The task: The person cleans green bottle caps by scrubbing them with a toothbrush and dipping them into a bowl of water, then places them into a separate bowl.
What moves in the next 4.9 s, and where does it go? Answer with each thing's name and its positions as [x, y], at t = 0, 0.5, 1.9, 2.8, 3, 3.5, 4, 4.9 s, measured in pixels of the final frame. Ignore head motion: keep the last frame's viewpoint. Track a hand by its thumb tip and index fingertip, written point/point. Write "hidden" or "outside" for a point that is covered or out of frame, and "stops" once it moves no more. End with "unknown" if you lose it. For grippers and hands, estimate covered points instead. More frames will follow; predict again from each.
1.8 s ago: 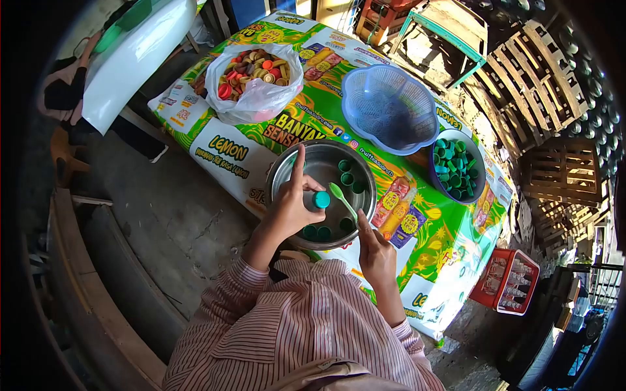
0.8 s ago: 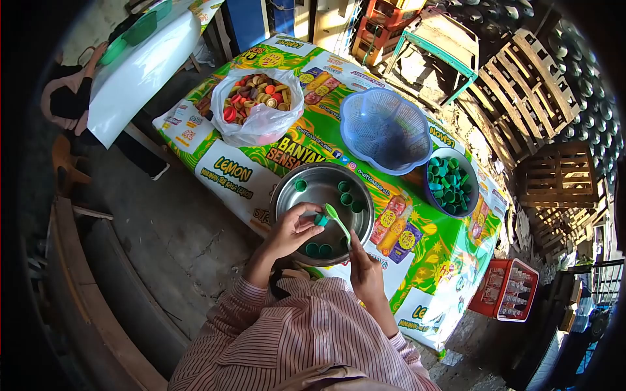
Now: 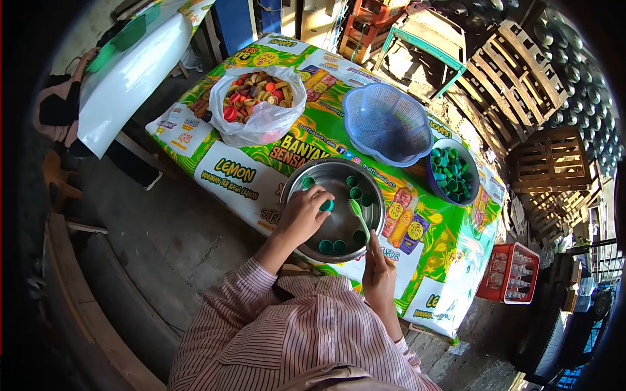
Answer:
green and white toothbrush: [362, 221] [353, 221] [365, 216] [358, 219] [357, 220] [374, 214] stops
green bottle cap: [327, 205] [338, 203] [350, 202] [347, 201] [348, 202] [362, 196] [364, 194] [358, 199]
left hand: [328, 213]/[332, 196] [332, 211]/[339, 195] [346, 212]/[345, 191] [326, 193]/[352, 201] [332, 189]/[352, 208] [346, 182]/[367, 193] [357, 204]/[361, 182] [346, 185]/[365, 193]
right hand: [368, 258]/[374, 232] [364, 251]/[366, 227] [373, 254]/[382, 226] [371, 255]/[377, 227] [374, 255]/[378, 227] [383, 253]/[389, 222] stops

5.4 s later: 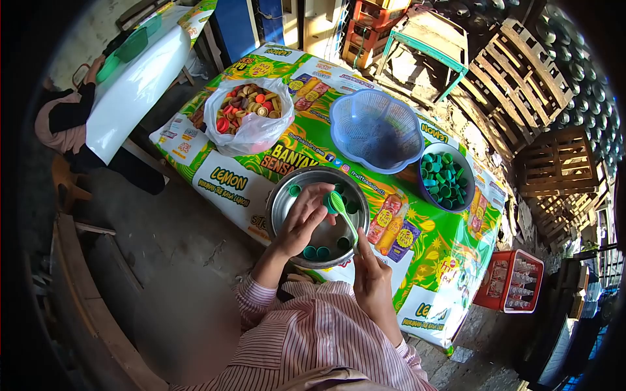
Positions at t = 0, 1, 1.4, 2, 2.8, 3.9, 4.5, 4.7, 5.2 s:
green and white toothbrush: [347, 219] [343, 219] [331, 226] [356, 229] [355, 218] [401, 235] [376, 240] [377, 240] [379, 248]
green bottle cap: [333, 203] [331, 201] [320, 207] [313, 208] [338, 242] hidden hidden hidden hidden
green bottle cap: [294, 190] [294, 190] [294, 190] [294, 190] [294, 190] [294, 190] [306, 199] [314, 210] [311, 213]
left hand: [323, 205]/[331, 189] [312, 195]/[331, 183] [316, 185]/[328, 206] [317, 214]/[314, 200] [341, 251]/[338, 236] [290, 215]/[289, 199] [300, 206]/[299, 200] [314, 219]/[313, 213] [311, 221]/[314, 183]
right hand: [354, 259]/[361, 229] [354, 257]/[359, 227] [350, 261]/[352, 232] [370, 266]/[368, 243] [345, 248]/[349, 244] [390, 250]/[394, 241] [371, 254]/[374, 245] [371, 254]/[375, 246] [373, 260]/[375, 253]

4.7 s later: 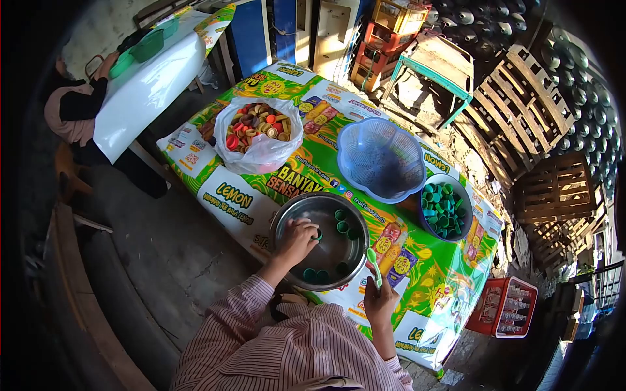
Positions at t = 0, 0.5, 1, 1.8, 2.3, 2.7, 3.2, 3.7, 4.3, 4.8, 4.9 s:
green and white toothbrush: [376, 267] [378, 275] [368, 269] [361, 254] [357, 246] [368, 243] [365, 238] [327, 249] [325, 247] [330, 245] [333, 246]
green bottle cap: [317, 235] [314, 237] [313, 234] [315, 249] [314, 251] [321, 236] [311, 240] [313, 230] stops
left hand: [316, 243]/[316, 237] [312, 244]/[319, 209] [317, 242]/[312, 220] [321, 254]/[323, 239] [319, 262]/[320, 247] [323, 245]/[325, 230] [312, 244]/[311, 231] [306, 238]/[310, 222] [307, 236]/[309, 216] [311, 238]/[312, 219] [311, 238]/[313, 221]
right hand: [369, 280]/[373, 272] [370, 286]/[374, 279] [360, 284]/[364, 275] [354, 281]/[363, 266] [349, 274]/[359, 261] [355, 273]/[362, 257] [357, 271]/[362, 255] [337, 281]/[337, 256] [337, 281]/[335, 255] [344, 281]/[342, 255] [346, 280]/[345, 253]

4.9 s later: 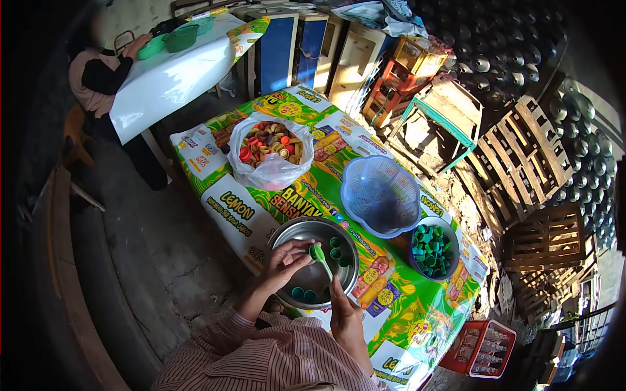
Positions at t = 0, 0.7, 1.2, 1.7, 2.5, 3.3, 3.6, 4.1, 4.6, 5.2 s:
left hand: [308, 258]/[312, 243] [311, 262]/[311, 246] [305, 246]/[311, 245] [299, 247]/[315, 254] [313, 233]/[318, 247] [314, 230]/[317, 253] [307, 230]/[317, 253] [311, 245]/[323, 247] [305, 256]/[316, 243] [310, 257]/[321, 243]

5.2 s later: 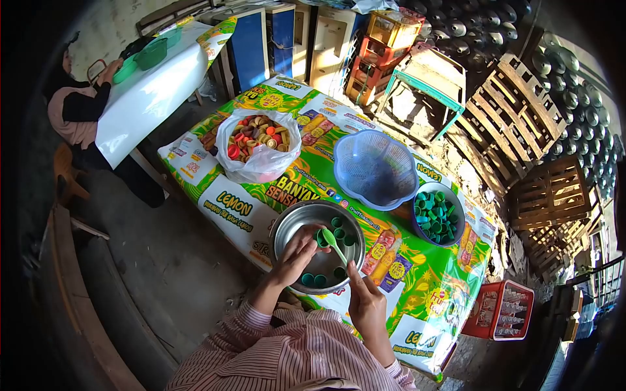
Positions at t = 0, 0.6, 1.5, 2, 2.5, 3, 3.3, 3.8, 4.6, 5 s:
green and white toothbrush: [338, 251] [338, 252] [352, 249] [359, 251] [369, 245] [427, 211] [433, 196] [448, 256] [430, 216] [412, 207]
green bottle cap: [324, 238] [318, 237] [323, 241] [316, 246] [342, 260] hidden hidden hidden hidden hidden
purple-gray bowl of green caps: [437, 215] [437, 215] [437, 215] [437, 215] [437, 215] [437, 215] [437, 215] [437, 215] [423, 247] [422, 249]
left hand: [311, 239]/[320, 224] [309, 240]/[318, 226] [310, 235]/[327, 241] [318, 253]/[319, 237] [339, 267]/[343, 250] [325, 268]/[323, 242] [313, 272]/[314, 253] [313, 278]/[316, 264] [315, 271]/[317, 257] [311, 272]/[318, 253]
right hand: [351, 287]/[351, 263] [354, 288]/[350, 264] [365, 286]/[362, 263] [367, 283]/[372, 261] [353, 272]/[355, 268] [421, 231]/[423, 238] [427, 217]/[435, 210] [423, 257]/[431, 263] [427, 238]/[431, 239] [420, 228]/[423, 226]

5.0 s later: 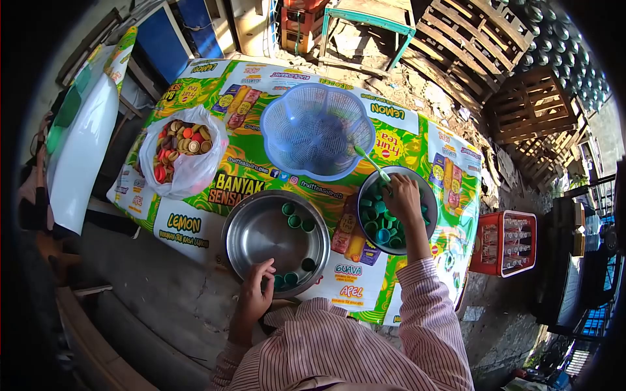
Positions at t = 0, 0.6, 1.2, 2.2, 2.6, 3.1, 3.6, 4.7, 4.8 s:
green and white toothbrush: [373, 163] [408, 154] [407, 154] [334, 184] [337, 189] [425, 186] [403, 252] [322, 251] [310, 248]
green bottle cap: [279, 282] [279, 282] [279, 282] [279, 282] [279, 282] [278, 279] [273, 256] [274, 246] [272, 247]
left hand: [273, 280]/[272, 259] [271, 277]/[265, 257] [274, 275]/[271, 258] [275, 272]/[264, 252] [268, 284]/[266, 267] [279, 282]/[279, 272] [270, 268]/[276, 255] [277, 254]/[269, 220] [277, 254]/[264, 222]
right hand: [389, 186]/[392, 183] [397, 185]/[407, 183] [395, 180]/[407, 180] [330, 220]/[341, 208] [337, 223]/[345, 214] [394, 215]/[415, 203] [370, 271]/[387, 256] [317, 279]/[329, 277] [323, 275]/[328, 268]

